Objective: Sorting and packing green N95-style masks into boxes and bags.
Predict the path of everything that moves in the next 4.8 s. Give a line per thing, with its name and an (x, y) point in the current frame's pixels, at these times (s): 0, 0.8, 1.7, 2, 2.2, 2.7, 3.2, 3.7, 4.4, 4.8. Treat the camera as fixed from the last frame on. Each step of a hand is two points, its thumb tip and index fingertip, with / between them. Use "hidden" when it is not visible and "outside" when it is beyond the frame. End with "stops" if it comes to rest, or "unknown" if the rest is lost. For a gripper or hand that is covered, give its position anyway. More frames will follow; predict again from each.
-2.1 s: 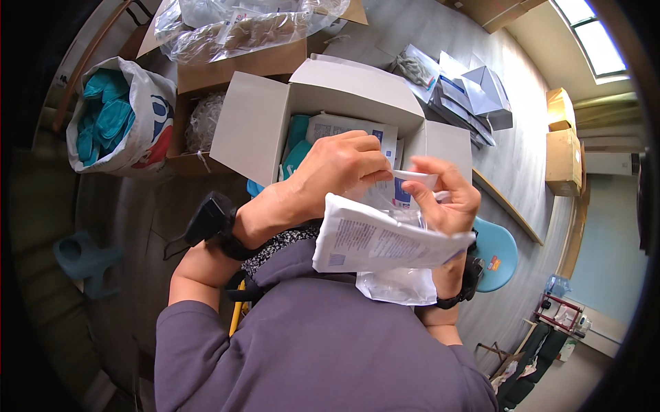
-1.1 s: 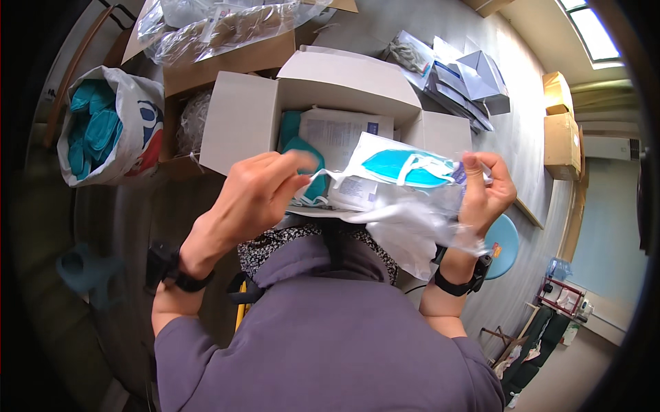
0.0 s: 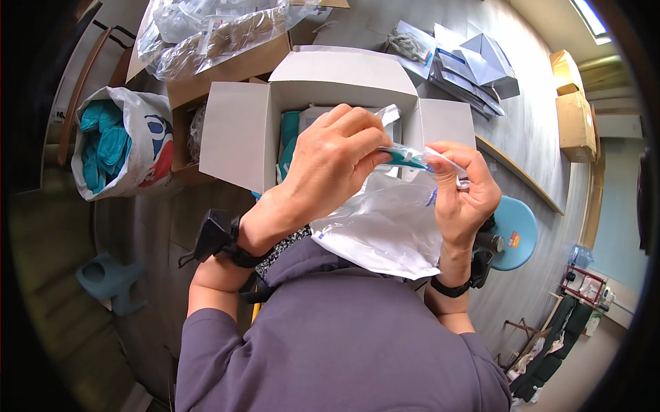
bunch of empty white wrappers: (379, 235) (381, 281) (387, 258) (379, 272) (407, 277) (414, 225) (434, 253) (465, 269) (398, 264) (379, 266)
green folded mask: (400, 158) (305, 167) (308, 126) stops
green folded mask: hidden hidden hidden hidden (398, 180) (528, 96) hidden hidden hidden hidden
white printed mask pouch: (325, 129) (325, 129) (423, 179) (421, 197) (421, 193) (350, 171) (370, 159) hidden hidden hidden
white printed mask pouch: hidden hidden (400, 137) (400, 137) (400, 137) (400, 137) (382, 154) (372, 163) (402, 176) (384, 188)
left hand: (378, 161)/(386, 143) (315, 140)/(314, 132) (394, 169)/(392, 160) (406, 189)/(394, 186) (396, 235)/(391, 227) (293, 169)/(281, 166) (321, 132)/(314, 122) (360, 141)/(342, 128) (400, 156)/(415, 137) (391, 168)/(388, 158)
right hand: (432, 154)/(439, 155) (399, 234)/(437, 226) (419, 164)/(426, 163) (419, 149)/(425, 158) (430, 123)/(427, 138) (474, 130)/(474, 135) (508, 178)/(507, 196) (525, 206)/(527, 228) (438, 149)/(458, 139) (405, 154)/(417, 156)

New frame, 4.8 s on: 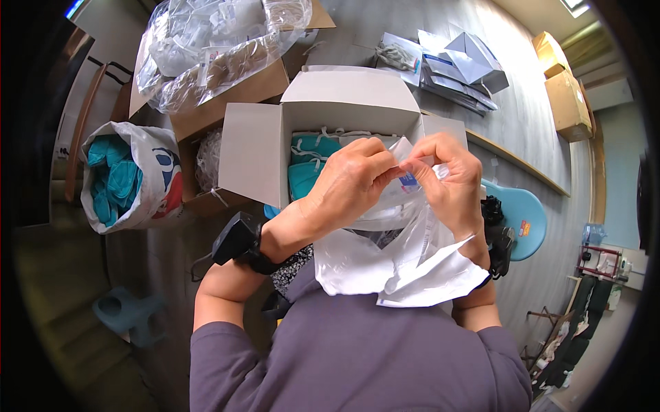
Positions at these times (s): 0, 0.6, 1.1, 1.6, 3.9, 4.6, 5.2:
bunch of empty white wrappers: (397, 266) (438, 187) (420, 256) (415, 254) (433, 231) (480, 159) (384, 97)
green folded mask: hidden (364, 255) (386, 209) (387, 184) (360, 139) (311, 146) (311, 146)
white printed mask pouch: (392, 194) (366, 264) (351, 215) (359, 193) (419, 111) (508, 101) hidden
left hand: (396, 175)/(392, 165) (353, 283)/(354, 269) (376, 183)/(384, 164) (373, 165)/(363, 156) (345, 133)/(351, 107) (395, 189)/(395, 74) (346, 94)/(349, 60)
right hand: (407, 159)/(418, 160) (461, 96)/(470, 109) (394, 151)/(396, 143) (396, 142)/(396, 145) (463, 130)/(465, 131) (460, 147)/(454, 141) (356, 122)/(351, 91)

